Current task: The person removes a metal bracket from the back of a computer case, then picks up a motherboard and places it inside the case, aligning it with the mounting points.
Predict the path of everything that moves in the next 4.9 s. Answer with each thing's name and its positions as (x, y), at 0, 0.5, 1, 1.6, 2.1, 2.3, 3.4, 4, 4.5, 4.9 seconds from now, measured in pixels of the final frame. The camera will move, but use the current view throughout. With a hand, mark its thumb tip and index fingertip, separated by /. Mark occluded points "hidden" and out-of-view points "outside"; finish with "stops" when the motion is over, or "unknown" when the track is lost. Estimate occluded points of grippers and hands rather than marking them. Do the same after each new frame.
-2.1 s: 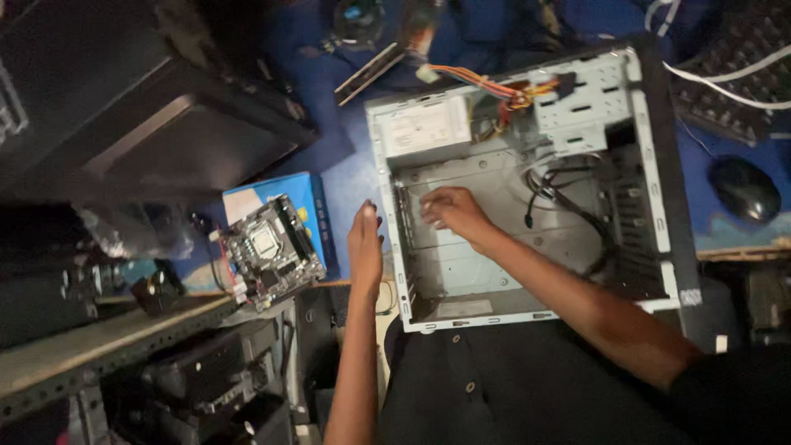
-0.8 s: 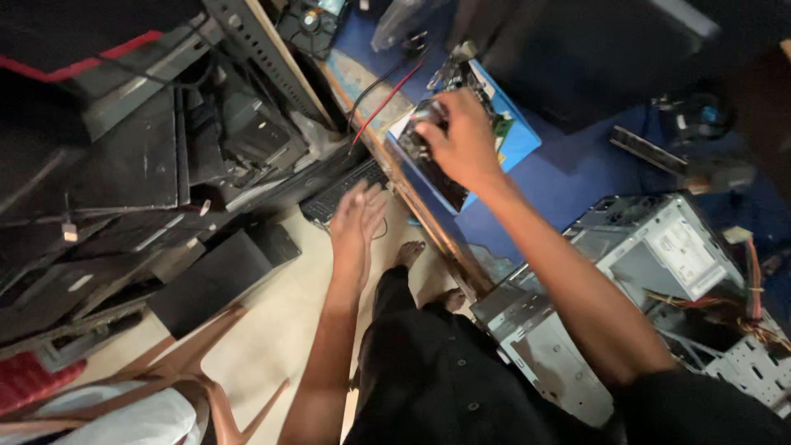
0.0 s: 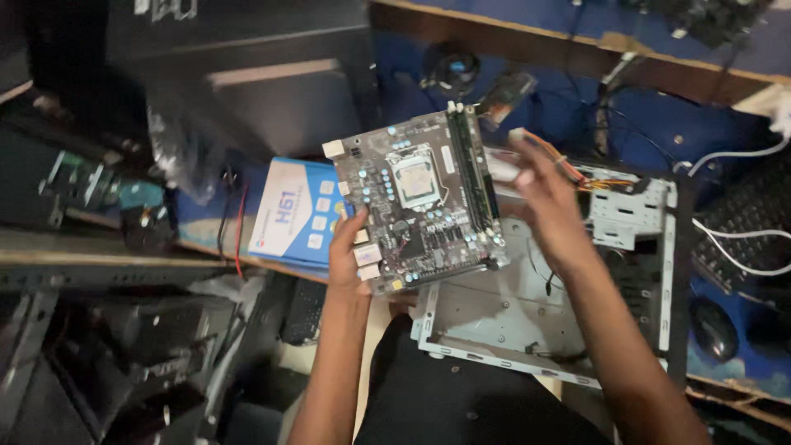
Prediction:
black motherboard with CPU and green RAM: (417, 200) (474, 199) (475, 201) (508, 181) (525, 180) (523, 177) (526, 175) (517, 190) (513, 191) (517, 171)
left hand: (362, 214)/(374, 201) (414, 200)/(430, 189) (418, 202)/(434, 191) (479, 219)/(468, 205) (454, 233)/(455, 208) (436, 258)/(434, 239) (409, 248)/(411, 233) (456, 233)/(440, 198) (505, 238)/(470, 209) (556, 252)/(509, 199)
right hand: (521, 171)/(513, 141) (543, 215)/(534, 178) (529, 217)/(523, 181) (545, 214)/(560, 173) (553, 213)/(568, 175) (555, 210)/(567, 176) (573, 211)/(578, 173) (570, 220)/(569, 178) (541, 188)/(528, 182) (517, 164)/(508, 161)

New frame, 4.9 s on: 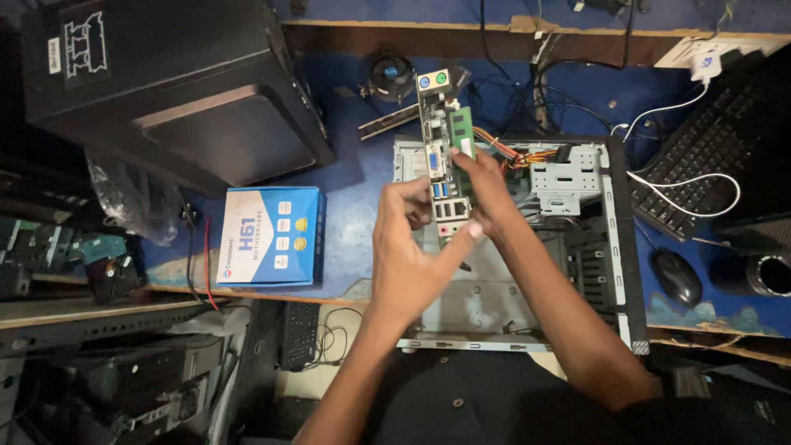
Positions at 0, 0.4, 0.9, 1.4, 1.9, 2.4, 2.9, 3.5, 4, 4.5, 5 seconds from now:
black motherboard with CPU and green RAM: (447, 158) (462, 170) (465, 173) (465, 174) (479, 206) (476, 209) (437, 199) (456, 233) (499, 288) (511, 300) (507, 292)
left hand: (476, 228)/(425, 185) (490, 276)/(451, 192) (495, 283)/(456, 200) (497, 284)/(458, 203) (497, 314)/(471, 248) (492, 320)/(467, 255) (396, 249)/(377, 224) (455, 329)/(420, 289) (572, 396)/(505, 357) (605, 417)/(545, 349) (569, 430)/(515, 359)
right hand: (453, 152)/(445, 151) (450, 156)/(433, 144) (445, 156)/(427, 145) (448, 157)/(430, 143) (461, 166)/(446, 141) (461, 174)/(445, 151) (488, 174)/(491, 152) (511, 159)/(484, 157) (451, 187)/(448, 198) (455, 191)/(450, 202) (454, 191)/(454, 198)

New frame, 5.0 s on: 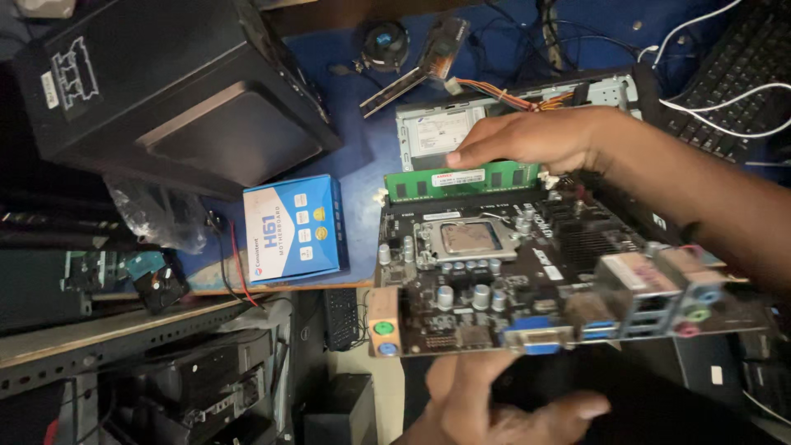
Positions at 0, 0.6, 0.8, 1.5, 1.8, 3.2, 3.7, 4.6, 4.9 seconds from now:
black motherboard with CPU and green RAM: (519, 262) (451, 222) (450, 219) (417, 234) (439, 205) (401, 166) (419, 163) (360, 227) (335, 248)
left hand: (591, 407)/(527, 336) (430, 302)/(410, 281) (427, 293)/(404, 275) (277, 364)/(310, 244) (358, 320)/(280, 220) (359, 227)/(315, 169) (383, 179)/(376, 158) (387, 198)/(437, 157) (363, 212)/(423, 166)
right hand: (453, 159)/(458, 166) (481, 134)/(459, 145) (488, 133)/(468, 124) (503, 181)/(494, 109) (604, 188)/(597, 142) (497, 219)/(478, 176) (448, 229)/(445, 191) (512, 224)/(485, 181) (519, 222)/(492, 182)

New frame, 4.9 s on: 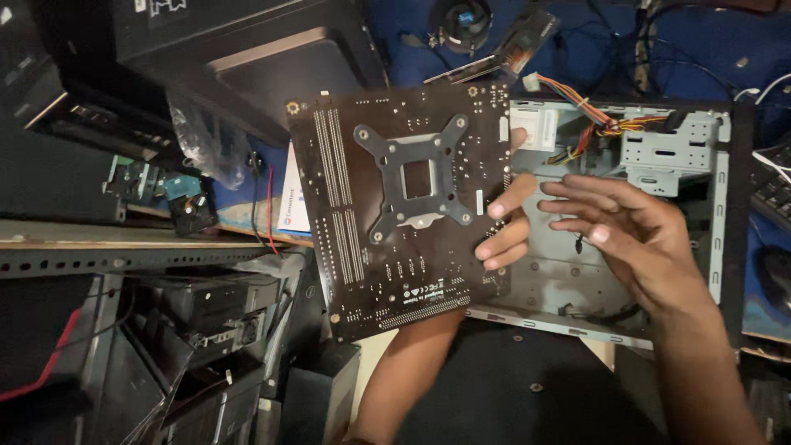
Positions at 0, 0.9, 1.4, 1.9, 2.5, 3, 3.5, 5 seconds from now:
black motherboard with CPU and green RAM: (402, 208) (455, 222) (509, 177) (572, 257) (580, 284) (544, 166) (551, 165) (743, 178)
left hand: (439, 178)/(516, 143) (466, 217)/(463, 152) (475, 189)/(425, 153) (453, 241)/(416, 237) (463, 302)/(431, 308) (499, 197)/(465, 153) (518, 166)/(504, 115) (618, 277)/(611, 250)
right hand: (592, 227)/(571, 181) (650, 269)/(585, 196) (564, 245)/(575, 188) (669, 223)/(644, 192) (691, 255)/(695, 230) (650, 232)/(693, 162) (646, 181)/(647, 153) outside

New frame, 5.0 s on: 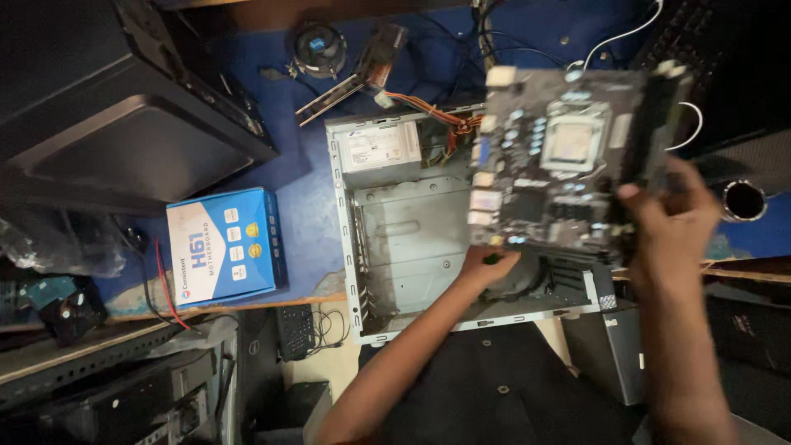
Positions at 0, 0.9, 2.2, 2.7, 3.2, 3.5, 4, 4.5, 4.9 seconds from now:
black motherboard with CPU and green RAM: (571, 161) (409, 238) (405, 228) stops
left hand: (521, 260)/(510, 234) (334, 256)/(320, 237) (350, 253)/(342, 232) stops
right hand: (622, 189)/(645, 159) (439, 244)/(454, 220) (436, 236)/(443, 219) (434, 237)/(440, 216) (433, 237)/(440, 216) (432, 236)/(439, 217) (431, 235)/(438, 215) (430, 236)/(436, 215) (423, 236)/(445, 222)

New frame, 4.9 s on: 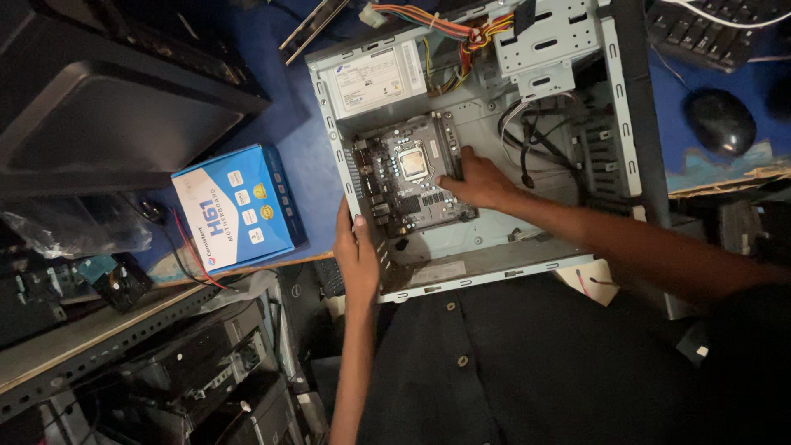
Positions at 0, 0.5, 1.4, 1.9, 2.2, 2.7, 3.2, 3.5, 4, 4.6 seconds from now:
left hand: (357, 216)/(346, 194) (356, 217)/(346, 193) (365, 228)/(363, 217) (338, 229)/(326, 227) (318, 233)/(304, 228) (328, 226)/(314, 214) (345, 226)/(329, 209) (350, 224)/(332, 209) (349, 229)/(329, 211) (346, 230)/(332, 208)
right hand: (438, 182)/(464, 162) (442, 177)/(463, 172) (437, 178)/(461, 163) (471, 160)/(474, 137) (507, 152)/(515, 135) (509, 160)/(519, 148) (504, 159)/(511, 150) (501, 158)/(509, 151) (487, 161)/(493, 157) (473, 155)/(474, 135)

